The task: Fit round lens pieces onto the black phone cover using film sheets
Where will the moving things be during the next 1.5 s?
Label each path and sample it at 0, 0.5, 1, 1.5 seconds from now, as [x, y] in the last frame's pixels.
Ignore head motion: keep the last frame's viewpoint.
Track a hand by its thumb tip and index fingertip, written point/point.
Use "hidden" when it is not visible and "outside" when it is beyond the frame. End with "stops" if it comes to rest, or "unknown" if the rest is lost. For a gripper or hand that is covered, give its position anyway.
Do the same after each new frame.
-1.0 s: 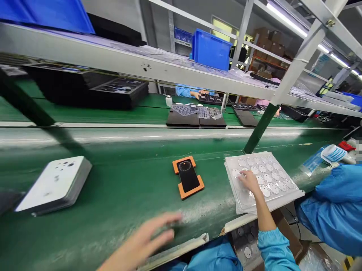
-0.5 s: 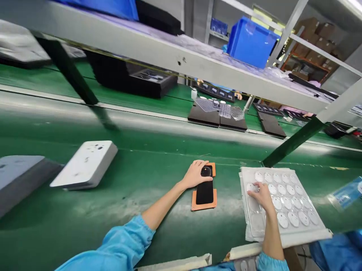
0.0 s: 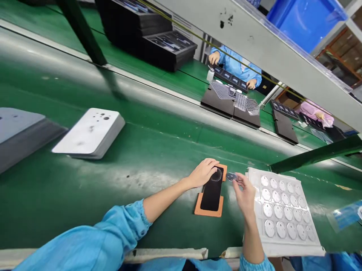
round white lens piece: [232, 177] [213, 173] stops
left hand: [216, 169]/[220, 164] [213, 166]/[218, 163] [214, 162]/[217, 159] [200, 164]/[198, 181]
right hand: [237, 181]/[236, 174] [214, 182]/[210, 176] [216, 182]/[213, 176] [215, 184]/[213, 178]

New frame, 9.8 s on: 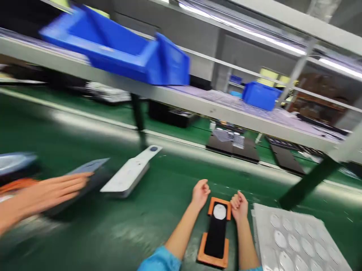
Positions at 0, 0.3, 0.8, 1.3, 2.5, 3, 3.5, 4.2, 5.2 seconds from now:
white and grey phone back cover: [149, 154] [149, 154] [149, 154] [149, 154] [149, 154] [156, 161] [178, 172] [219, 191] [221, 187]
left hand: [206, 181]/[207, 182] [212, 189]/[209, 192] [214, 189]/[212, 193] [214, 191]/[213, 191] [214, 191]/[213, 191] [185, 163]/[180, 160] unknown
right hand: [238, 192]/[240, 202] [236, 194]/[238, 204] [235, 191]/[238, 201] [236, 190]/[239, 200] [235, 190]/[239, 200] [235, 192]/[238, 201] [236, 191]/[237, 201] [230, 194]/[231, 191] [233, 184]/[231, 184]

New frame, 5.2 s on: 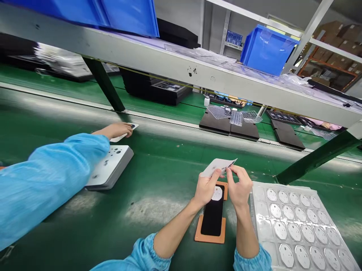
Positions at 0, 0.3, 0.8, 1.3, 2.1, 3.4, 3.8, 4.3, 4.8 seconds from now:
white and grey phone back cover: [219, 167] [221, 169] [229, 171] [199, 175] [215, 210] [213, 211] [213, 213] [212, 216] [212, 220]
left hand: [220, 168]/[226, 164] [223, 171]/[227, 165] [226, 174]/[230, 170] [198, 172]/[201, 167] [208, 207]/[219, 201] [204, 212]/[215, 199] [203, 217]/[214, 203] [202, 221]/[213, 208] [196, 243]/[212, 215]
right hand: [230, 169]/[228, 169] [232, 170]/[228, 168] [234, 171]/[232, 173] [245, 201]/[244, 205] [229, 212]/[219, 199] [227, 213]/[217, 199] [226, 217]/[217, 203] [227, 226]/[217, 206] [224, 236]/[216, 213]

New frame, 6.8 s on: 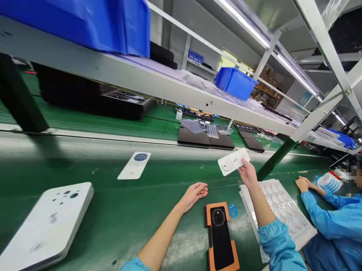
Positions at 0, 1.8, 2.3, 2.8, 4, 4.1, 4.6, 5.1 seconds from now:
white and grey phone back cover: [135, 166] hidden [274, 231] [222, 190] [195, 185] [195, 185] [201, 186] [233, 191]
round white lens piece: hidden hidden hidden hidden [223, 207] [221, 212] [221, 212] [244, 203]
right hand: [241, 159]/[239, 162] [246, 256]/outside [263, 251]/[259, 252] [264, 222]/[261, 224] [230, 214]/[224, 212] [226, 219]/[218, 215] [220, 221]/[217, 218] [233, 195]/[231, 197]

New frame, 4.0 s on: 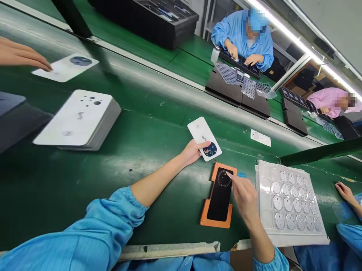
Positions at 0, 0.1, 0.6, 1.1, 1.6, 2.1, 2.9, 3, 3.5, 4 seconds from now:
white and grey phone back cover: [204, 139] [204, 138] [209, 141] [245, 166] [249, 170] [252, 174] [252, 176] [252, 176] [252, 173] [230, 149]
round white lens piece: [229, 175] [225, 178] [225, 179] [259, 190] stops
left hand: [212, 143]/[212, 139] [212, 142]/[213, 138] [218, 146]/[215, 142] [240, 165]/[238, 168] [239, 172]/[243, 166] [240, 177]/[247, 167] [239, 180]/[247, 167] [239, 180]/[247, 167] [239, 178]/[243, 168] [224, 146]/[225, 146]
right hand: [235, 184]/[229, 178] [229, 186]/[222, 178] [222, 184]/[220, 180] [246, 168]/[243, 170] [246, 170]/[242, 170] [247, 170]/[244, 169] [246, 170]/[243, 169] [247, 170]/[243, 170] [247, 170]/[244, 172] [251, 171]/[249, 172]

